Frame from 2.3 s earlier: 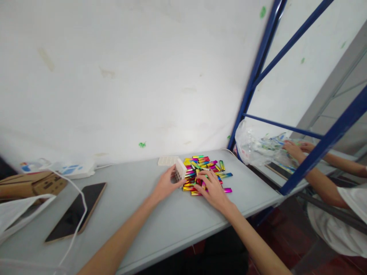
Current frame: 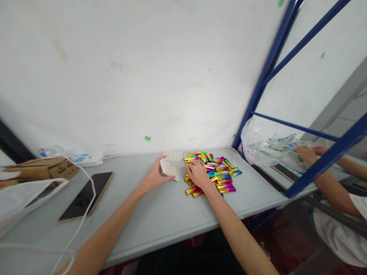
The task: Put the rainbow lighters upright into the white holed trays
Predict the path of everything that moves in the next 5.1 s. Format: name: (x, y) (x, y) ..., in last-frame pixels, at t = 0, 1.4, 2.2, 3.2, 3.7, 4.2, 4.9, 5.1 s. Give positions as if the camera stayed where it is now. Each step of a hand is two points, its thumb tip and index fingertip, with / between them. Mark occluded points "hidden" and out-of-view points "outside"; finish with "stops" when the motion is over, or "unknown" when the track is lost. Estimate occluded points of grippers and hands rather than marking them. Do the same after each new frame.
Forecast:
white holed tray: (170, 170) (147, 156) (150, 155) stops
white holed tray: (173, 156) (173, 156) (171, 177) (169, 181) (173, 183) (173, 182) stops
red and gold lighter: hidden hidden (204, 157) (183, 150) (180, 156) (178, 162) (164, 172) (164, 172)
left hand: (174, 176)/(167, 158) (159, 160)/(163, 156) (162, 185)/(169, 169) (160, 196)/(162, 179) (167, 201)/(166, 181) (166, 200)/(163, 182) (167, 195)/(164, 180) (167, 195)/(164, 180)
right hand: (186, 166)/(185, 170) (186, 163)/(184, 167) (202, 155)/(200, 155) (181, 147)/(182, 149) unknown

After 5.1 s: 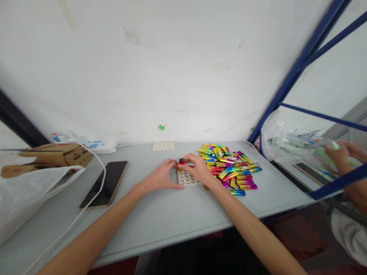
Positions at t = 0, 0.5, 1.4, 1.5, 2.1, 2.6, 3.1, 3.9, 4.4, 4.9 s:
blue and gold lighter: hidden hidden (203, 162) (204, 161) (208, 150) (204, 152) (204, 156) (187, 163) (182, 163) (180, 163)
left hand: (184, 188)/(179, 173) (182, 185)/(179, 171) (181, 181)/(178, 167) stops
right hand: (176, 167)/(180, 165) (201, 158)/(201, 158) (203, 164)/(201, 163) (203, 164)/(201, 163) (205, 148)/(202, 147) (201, 146)/(199, 153) (202, 143)/(204, 160) (182, 158)/(188, 165) (179, 163)/(182, 166) (190, 162)/(191, 163)

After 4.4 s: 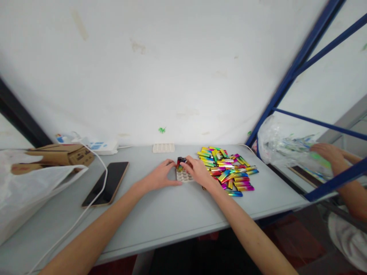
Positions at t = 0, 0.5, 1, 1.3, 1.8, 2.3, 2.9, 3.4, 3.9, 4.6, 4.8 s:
red and gold lighter: hidden hidden hidden (214, 158) (198, 155) (196, 156) (198, 160) (186, 166) (183, 170) (182, 166) (182, 166)
right hand: (178, 164)/(182, 167) (190, 164)/(191, 164) (208, 171)/(206, 170) (209, 159)/(207, 160) (193, 153)/(196, 157) (190, 152)/(192, 161) (190, 156)/(193, 165) (183, 164)/(186, 172) (179, 171)/(179, 171) (209, 164)/(208, 165) (207, 162)/(206, 162)

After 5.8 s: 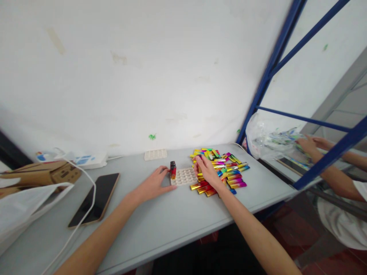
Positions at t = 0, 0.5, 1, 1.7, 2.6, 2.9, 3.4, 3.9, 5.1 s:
magenta and gold lighter: (198, 162) (198, 168) (182, 172) (173, 178) (172, 174) stops
silver and gold lighter: hidden hidden hidden hidden (201, 154) (195, 160) (192, 166) (190, 165) (174, 184)
right hand: (196, 155)/(194, 163) (196, 155)/(197, 171) (181, 168)/(184, 172) (170, 178)/(174, 177) (201, 158)/(199, 158) (191, 159)/(197, 165) (185, 163)/(193, 173) (185, 163)/(189, 171) (195, 157)/(195, 160)

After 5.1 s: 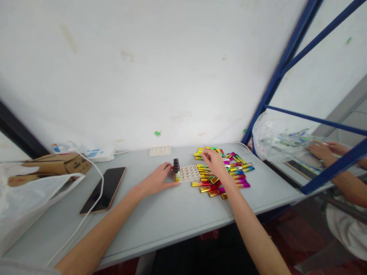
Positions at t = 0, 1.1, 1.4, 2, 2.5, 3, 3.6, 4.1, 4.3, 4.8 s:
white holed tray: (188, 173) (186, 174) (175, 174) (189, 181) (188, 182) (187, 178) stops
green and gold lighter: (202, 155) (198, 148) (196, 157) (188, 157) (183, 169) (180, 165) stops
left hand: (180, 183)/(176, 172) (176, 183)/(174, 171) (164, 183)/(167, 167) (178, 191)/(178, 174) (178, 191)/(178, 174) (176, 188)/(175, 172) stops
right hand: (198, 155)/(198, 158) (191, 145)/(193, 152) (189, 150)/(195, 161) (184, 157)/(187, 163) (180, 174)/(183, 174) (202, 158)/(200, 157) (194, 153)/(195, 158) (188, 153)/(188, 159) (191, 149)/(193, 163) (192, 150)/(188, 163)

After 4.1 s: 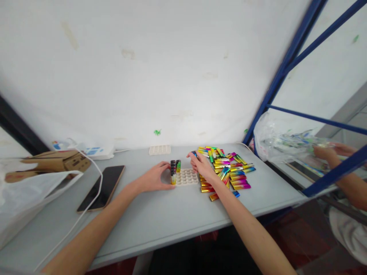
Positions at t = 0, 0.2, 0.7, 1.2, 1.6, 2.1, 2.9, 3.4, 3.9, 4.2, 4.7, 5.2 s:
blue and gold lighter: (193, 156) (194, 160) (194, 160) (184, 164) (182, 167) (179, 167) stops
green and gold lighter: hidden hidden hidden hidden hidden hidden hidden (204, 151) (200, 143) (196, 153) (197, 158) (192, 158)
right hand: (188, 152)/(188, 159) (191, 149)/(193, 163) (192, 150)/(187, 163) (181, 162)/(185, 167) (178, 168)/(185, 171) (175, 167)/(179, 166) (205, 149)/(206, 150) (204, 153)/(202, 151) (199, 139)/(197, 145) (188, 152)/(195, 158) (189, 153)/(194, 164) (185, 157)/(188, 165)

